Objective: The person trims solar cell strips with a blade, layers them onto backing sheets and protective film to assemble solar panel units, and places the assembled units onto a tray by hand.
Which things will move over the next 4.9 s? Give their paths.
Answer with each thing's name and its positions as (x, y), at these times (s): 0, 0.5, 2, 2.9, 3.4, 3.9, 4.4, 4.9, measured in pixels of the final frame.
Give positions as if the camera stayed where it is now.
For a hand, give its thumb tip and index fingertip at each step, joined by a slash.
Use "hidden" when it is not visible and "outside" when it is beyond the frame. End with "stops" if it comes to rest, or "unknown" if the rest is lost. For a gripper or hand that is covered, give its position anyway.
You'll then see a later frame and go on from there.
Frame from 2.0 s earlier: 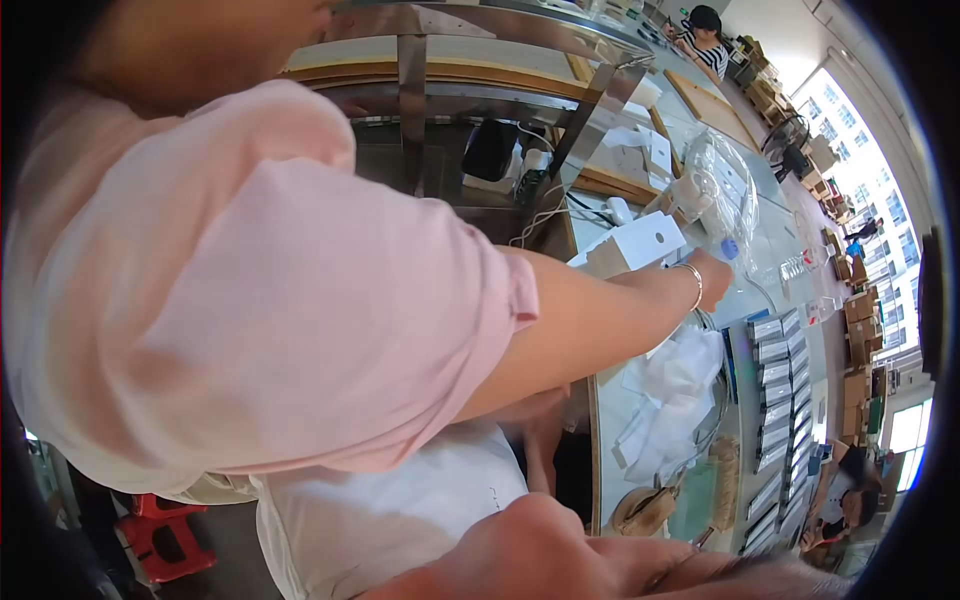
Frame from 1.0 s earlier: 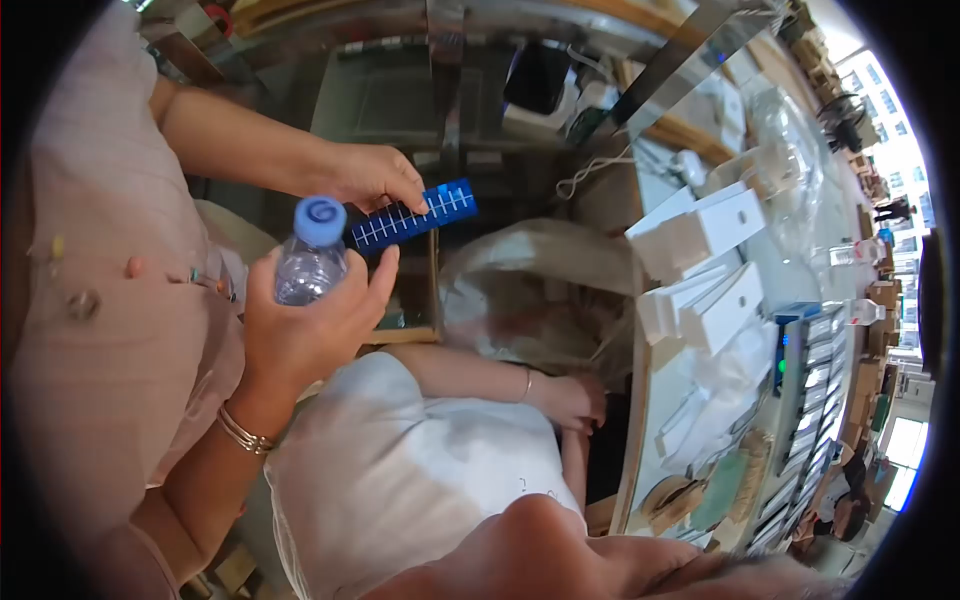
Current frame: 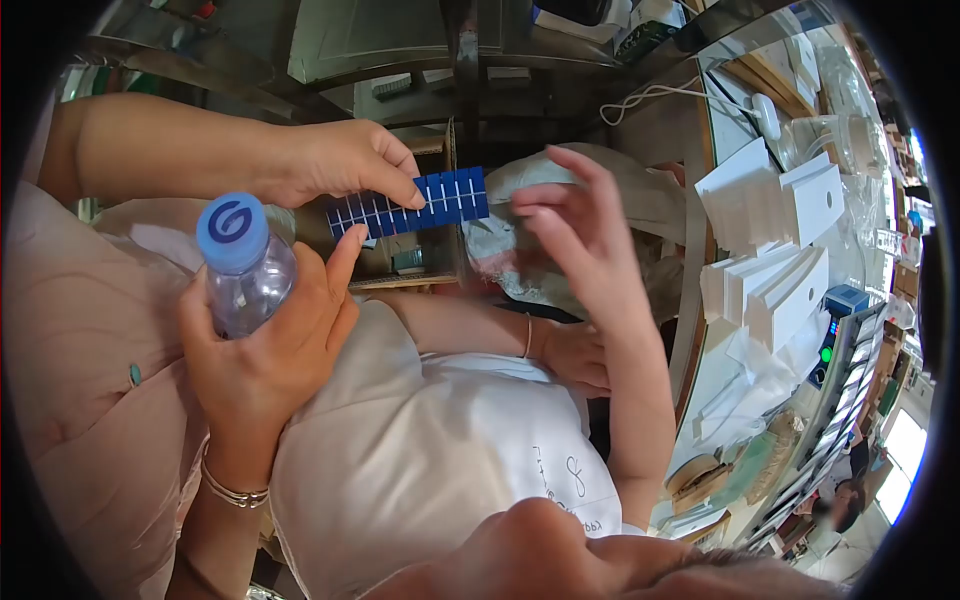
blue solar cell strip with grey back: (408, 206) (388, 198) (705, 396) (740, 415) (740, 412) (642, 259) (751, 433) (728, 464)
dark metal cutter blade: hidden hidden hidden (714, 580) (714, 580) (656, 557) (634, 547) (692, 512)
left hand: (315, 288)/(308, 273) (297, 284)/(288, 264) (626, 386)/(649, 327) (663, 386)/(690, 348) (656, 358)/(679, 336) (600, 241)/(614, 205) (706, 406)/(727, 379) (682, 445)/(708, 419)
right hand: (531, 217)/(555, 156) (425, 193)/(456, 142) (684, 365)/(726, 273) (725, 366)/(776, 299) (709, 378)/(804, 310) (706, 552)/(721, 556) (619, 547)/(640, 549) (686, 510)/(713, 514)

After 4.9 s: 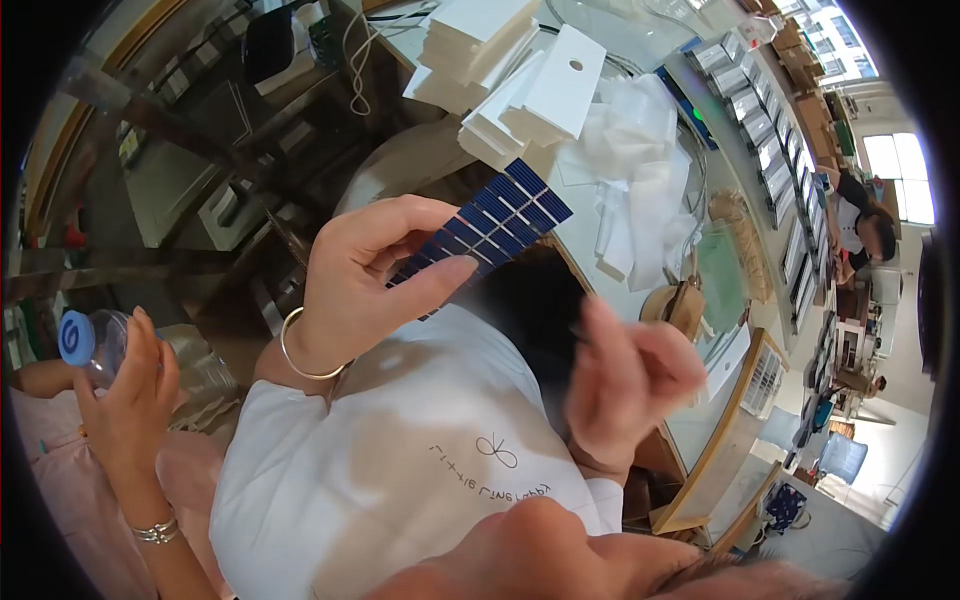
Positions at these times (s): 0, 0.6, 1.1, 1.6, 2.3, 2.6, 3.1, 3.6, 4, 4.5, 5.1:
blue solar cell strip with grey back: (480, 235) (471, 228) (473, 223) (469, 223) (468, 225) (468, 226) (464, 226) (441, 198) (423, 243) (391, 208) (320, 230)
dark metal cutter blade: (579, 331) (514, 270) (501, 253) (493, 251) (496, 250) (495, 253) (491, 254) (519, 290) (548, 356) (727, 429) (750, 445)
left hand: (464, 270)/(468, 227) (453, 267)/(459, 223) (455, 265)/(462, 223) (451, 264)/(458, 224) (450, 266)/(457, 227) (453, 263)/(457, 226) (450, 262)/(451, 233) (435, 239)/(429, 200) (417, 252)/(411, 249) (385, 210)/(386, 220) (320, 229)/(317, 247)
right hand: (596, 339)/(614, 315) (536, 290)/(556, 265) (520, 284)/(519, 260) (507, 280)/(511, 255) (520, 269)/(516, 260) (519, 271)/(514, 262) (517, 269)/(514, 261) (535, 292)/(540, 297) (537, 356)/(562, 357) (731, 412)/(745, 407) (729, 448)/(739, 439)

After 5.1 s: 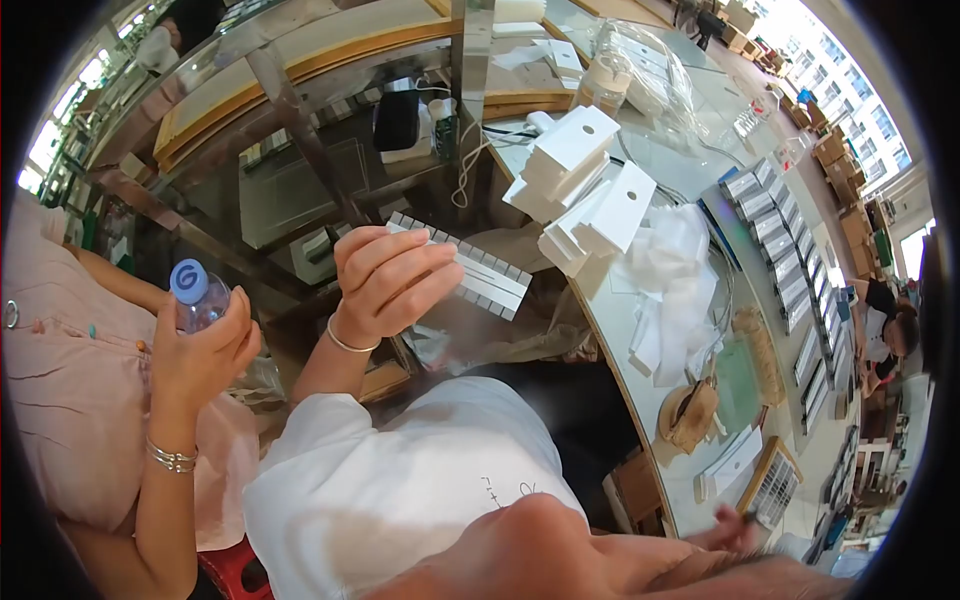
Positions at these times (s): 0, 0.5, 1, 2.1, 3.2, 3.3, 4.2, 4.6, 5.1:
blue solar cell strip with grey back: (456, 267) (460, 285) (672, 521) (694, 539) (687, 535) stops
dark metal cutter blade: (749, 517) (543, 384) (698, 568) (679, 575) (679, 558) (679, 558) (681, 561) (703, 575) (723, 540)
left hand: (453, 268)/(455, 275) (455, 285)/(457, 290) (674, 516)/(688, 524) (686, 554)/(703, 547) (676, 549)/(694, 547) (675, 549)/(693, 546) (677, 548)/(696, 548) (682, 562)/(686, 565) (676, 492)/(684, 494)
right hand: (728, 520)/(738, 512) (557, 400)/(564, 379) (694, 560)/(712, 562) (672, 576)/(689, 575) (664, 570)/(685, 565) (665, 570)/(685, 565) (667, 572)/(687, 568) (694, 579)/(712, 571) (748, 521)/(755, 511)

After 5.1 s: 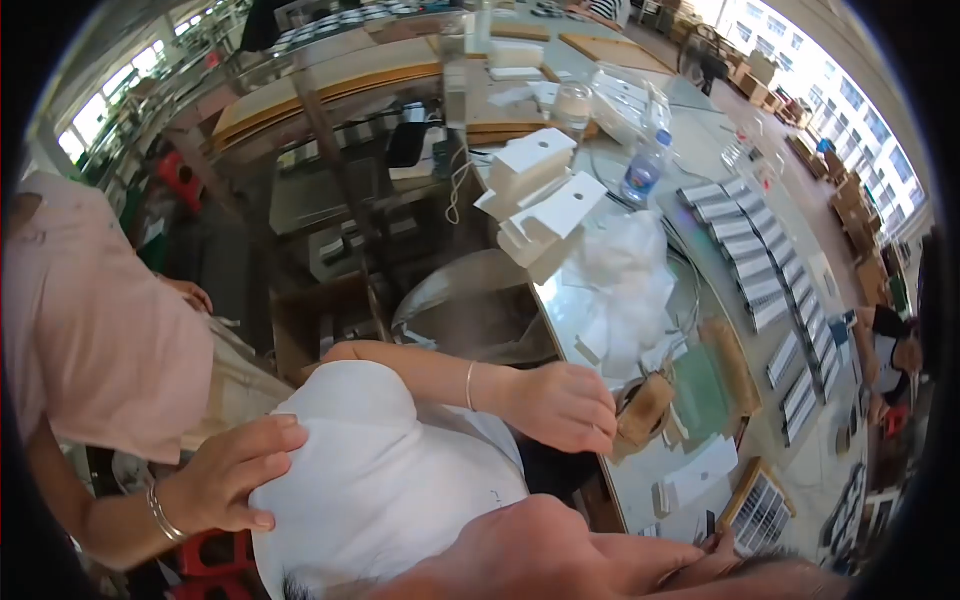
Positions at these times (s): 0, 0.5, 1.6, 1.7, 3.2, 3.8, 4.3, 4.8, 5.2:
dark metal cutter blade: (678, 560) (711, 512) (712, 491) (712, 487) hidden hidden hidden hidden hidden
left hand: (599, 439)/(609, 443) (584, 381)/(595, 388) (567, 294)/(593, 287) (556, 283)/(577, 278) (516, 144)/(532, 128) (470, 83)/(485, 69) (345, 1)/outside (270, 21)/(267, 20) (273, 25)/(269, 27)
right hand: (720, 531)/(728, 519) (724, 516)/(731, 508) (718, 480)/(721, 478) (721, 468)/(723, 464) (742, 412)/(746, 411) (744, 433)/(747, 436) (739, 493)/(737, 499) (733, 506)/(732, 509) (728, 507)/(727, 510)

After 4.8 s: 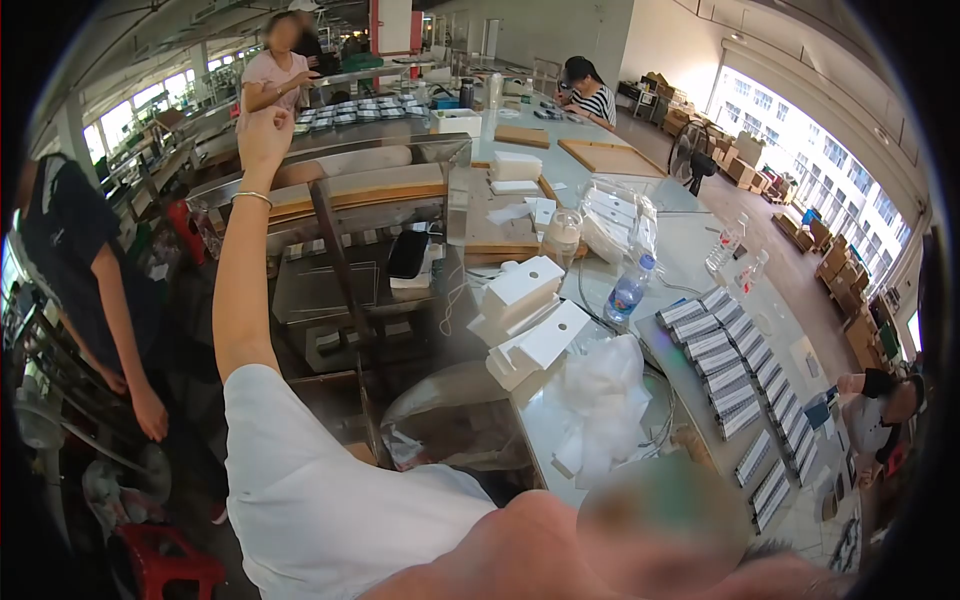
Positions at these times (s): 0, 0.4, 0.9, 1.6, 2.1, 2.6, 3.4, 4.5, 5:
small white square piece: hidden hidden hidden hidden hidden (351, 334) outside outside outside
left hand: (287, 116)/(284, 114) (289, 120)/(286, 121) (285, 117)/(285, 112) (165, 227)/(153, 242) (153, 248)/(155, 250) (355, 349)/(332, 345) outside outside outside
right hand: (692, 599)/outside outside outside (667, 578)/(666, 580) (651, 586)/(651, 589) unknown

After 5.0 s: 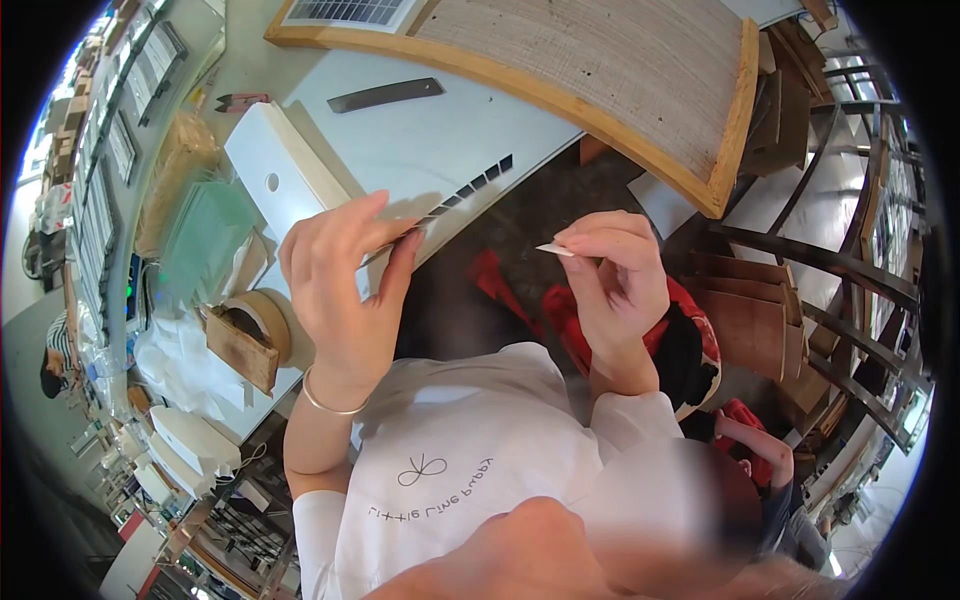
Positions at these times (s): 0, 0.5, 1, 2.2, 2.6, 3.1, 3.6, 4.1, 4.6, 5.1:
blue solar cell strip with grey back: (438, 211) (446, 210) (442, 208) (438, 192) stops
small white square piece: (555, 249) (508, 245) (489, 234) (468, 201) (469, 201) (474, 208) hidden hidden hidden hidden
left hand: (411, 239)/(382, 201) (413, 234)/(415, 238) (421, 240)/(422, 236) (451, 249)/(434, 210) (447, 247)/(436, 210) (444, 244)/(435, 212) (425, 233)/(428, 217) (430, 236)/(430, 217) (451, 247)/(438, 209) (436, 236)/(438, 212)
right hand: (551, 251)/(577, 236) (517, 253)/(510, 245) (506, 236)/(493, 234) (478, 231)/(474, 206) (473, 229)/(473, 198) (488, 218)/(475, 206) (488, 221)/(472, 205) (491, 218)/(471, 206) (490, 222)/(475, 204) (495, 214)/(491, 176)

